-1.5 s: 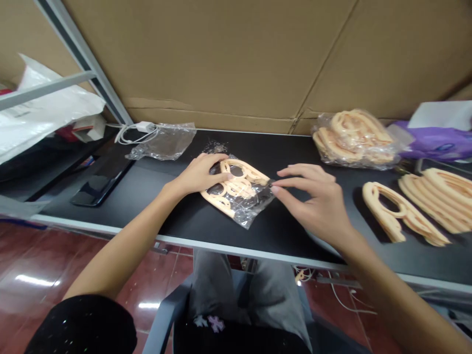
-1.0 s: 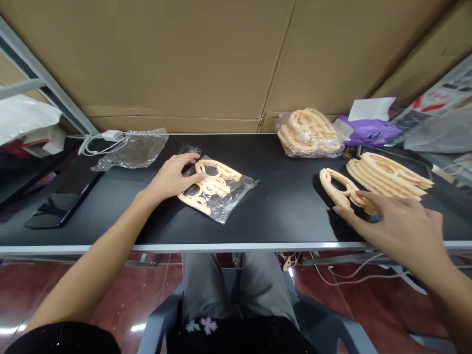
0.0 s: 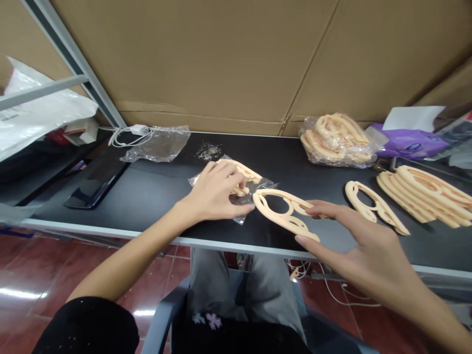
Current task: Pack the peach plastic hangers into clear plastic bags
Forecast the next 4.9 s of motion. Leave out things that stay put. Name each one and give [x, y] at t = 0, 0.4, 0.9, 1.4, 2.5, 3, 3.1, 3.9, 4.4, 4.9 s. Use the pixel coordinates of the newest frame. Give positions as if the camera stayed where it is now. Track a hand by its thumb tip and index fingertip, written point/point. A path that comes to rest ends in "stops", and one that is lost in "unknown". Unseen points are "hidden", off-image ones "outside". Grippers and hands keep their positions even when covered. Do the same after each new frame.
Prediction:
clear plastic bag of peach hangers: [237, 183] [238, 179] [232, 179] [223, 187] [222, 185] [221, 184] [222, 183] [237, 180] [232, 175] [233, 186]
peach folding hanger: [286, 212] [276, 213] [247, 194] [216, 190] [212, 188] [211, 187] [211, 186] hidden hidden hidden
peach folding hanger: [375, 206] [375, 206] [375, 206] [375, 206] [375, 206] [375, 206] [375, 206] [343, 203] [273, 197] [242, 182]
left hand: [250, 203]/[241, 192] [241, 189]/[243, 196] [242, 186]/[244, 192] [204, 203]/[204, 174] [206, 202]/[200, 171] [205, 202]/[200, 170] [204, 203]/[201, 169] [244, 196]/[238, 180] [240, 178]/[240, 185] [227, 164]/[227, 165]
right hand: [303, 233]/[306, 214] [285, 226]/[289, 212] [249, 210]/[253, 198] [239, 208]/[241, 191] [238, 201]/[236, 185] [266, 199]/[257, 193] [305, 198]/[299, 191] [345, 219]/[353, 204] [280, 216]/[282, 198] [251, 197]/[258, 184]

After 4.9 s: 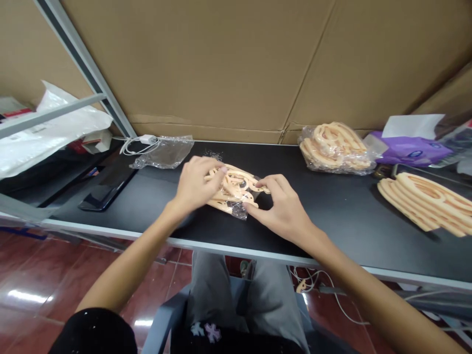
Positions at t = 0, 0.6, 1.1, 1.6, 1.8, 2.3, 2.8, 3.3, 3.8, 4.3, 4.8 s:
left hand: [226, 170]/[227, 171] [223, 177]/[222, 168] [224, 177]/[223, 167] [224, 178]/[223, 166] [222, 178]/[222, 166] [220, 175]/[218, 164] [240, 221]/[240, 207] [238, 215]/[235, 213] [239, 208]/[237, 200] [236, 207]/[237, 200] [216, 216]/[223, 213]
right hand: [248, 202]/[255, 189] [261, 206]/[268, 196] [256, 193]/[253, 196] [265, 197]/[256, 186] [265, 199]/[262, 202] [262, 204]/[258, 206] [262, 209]/[252, 214] [257, 202]/[253, 203] [250, 202]/[254, 190] [261, 195]/[252, 189] [267, 193]/[252, 191]

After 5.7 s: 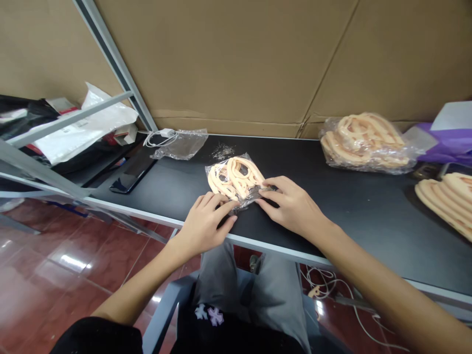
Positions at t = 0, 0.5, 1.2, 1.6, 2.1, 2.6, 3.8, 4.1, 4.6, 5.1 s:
clear plastic bag of peach hangers: [235, 181] [246, 179] [254, 179] [251, 178] [279, 190] [282, 205] [361, 129] [359, 127] [356, 126] [327, 129]
pile of bagged peach hangers: [367, 144] [367, 144] [367, 144] [367, 144] [367, 144] [367, 144] [367, 144] [367, 144] [352, 151] [325, 151]
left hand: [232, 216]/[237, 205] [236, 212]/[243, 200] [229, 152]/[231, 153] [229, 152]/[231, 155] [230, 154]/[232, 156] [231, 157]/[233, 157] stops
right hand: [259, 197]/[259, 197] [273, 189]/[270, 188] [249, 214]/[257, 186] [243, 196]/[249, 163] [278, 207]/[280, 176] [293, 203]/[297, 195] [365, 126]/[386, 117] [362, 128]/[375, 114] [361, 131]/[370, 126] [332, 125]/[350, 115]

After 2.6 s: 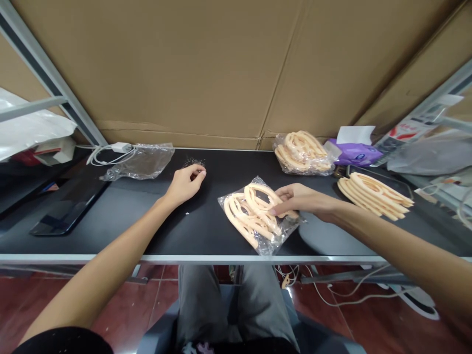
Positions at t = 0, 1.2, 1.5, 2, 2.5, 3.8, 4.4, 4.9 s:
clear plastic bag of peach hangers: [260, 215] [302, 145] [300, 144] [299, 143] [280, 145] stops
pile of bagged peach hangers: [303, 154] [303, 154] [303, 154] [301, 162] [283, 163] stops
clear plastic bag: [142, 162] [142, 162] [142, 162] [142, 162] [142, 162] [146, 160] [186, 163] [185, 163]
left hand: [205, 173]/[206, 173] [207, 175]/[207, 174] [206, 175]/[207, 175] [207, 175]/[207, 175] [207, 175]/[207, 174] [169, 175]/[157, 165] [184, 162]/[184, 163] [172, 179]/[180, 170]
right hand: [269, 213]/[269, 203] [304, 143]/[314, 136] [303, 144]/[308, 134] [303, 146]/[306, 142] [284, 142]/[293, 134] unknown

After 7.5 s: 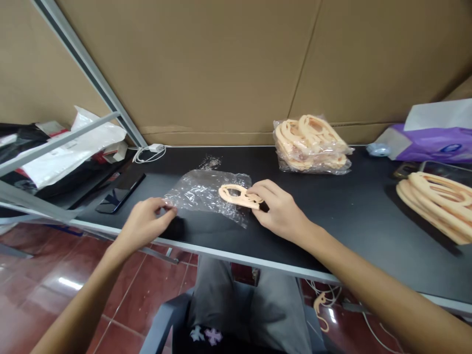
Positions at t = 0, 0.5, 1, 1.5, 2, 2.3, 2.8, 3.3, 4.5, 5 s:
clear plastic bag: [208, 195] [202, 201] [201, 209] [202, 211] [208, 206] [206, 205] [222, 200] [221, 200] [214, 204] [218, 202]
peach folding hanger: [240, 197] [231, 202] [209, 198] [196, 193] [198, 189] [204, 185] [219, 182] [215, 185] stops
peach folding hanger: hidden hidden hidden hidden hidden [443, 196] [462, 196] [289, 190] [191, 208] [187, 212]
peach folding hanger: hidden hidden hidden hidden hidden hidden hidden hidden [374, 202] [458, 209]
left hand: [179, 207]/[178, 211] [180, 178]/[181, 174] [196, 183]/[203, 179] [197, 190]/[205, 182] [199, 192]/[205, 181] [205, 191]/[210, 176] [218, 190]/[224, 175] [216, 186]/[221, 173] [216, 189]/[223, 178] [217, 196]/[222, 176]
right hand: [258, 204]/[245, 199] [243, 216]/[237, 210] [224, 207]/[219, 202] [208, 196]/[200, 198] [273, 170]/[270, 169] [419, 210]/[444, 201] [458, 210]/outside [334, 214]/[337, 190] [230, 215]/[231, 204] [436, 207]/outside

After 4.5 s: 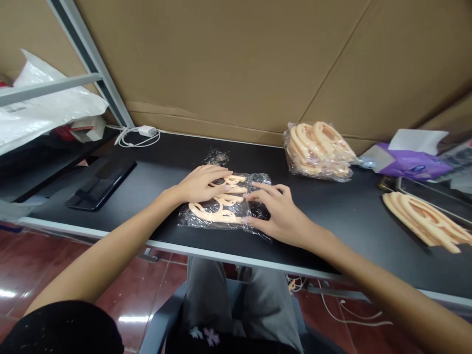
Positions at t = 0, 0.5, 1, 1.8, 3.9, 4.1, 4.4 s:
peach folding hanger: [428, 214] [441, 218] [370, 215] [246, 209] [214, 208] stops
peach folding hanger: hidden hidden hidden [408, 216] hidden hidden [342, 207]
right hand: [249, 217]/[249, 205] [421, 215]/[449, 209] unknown

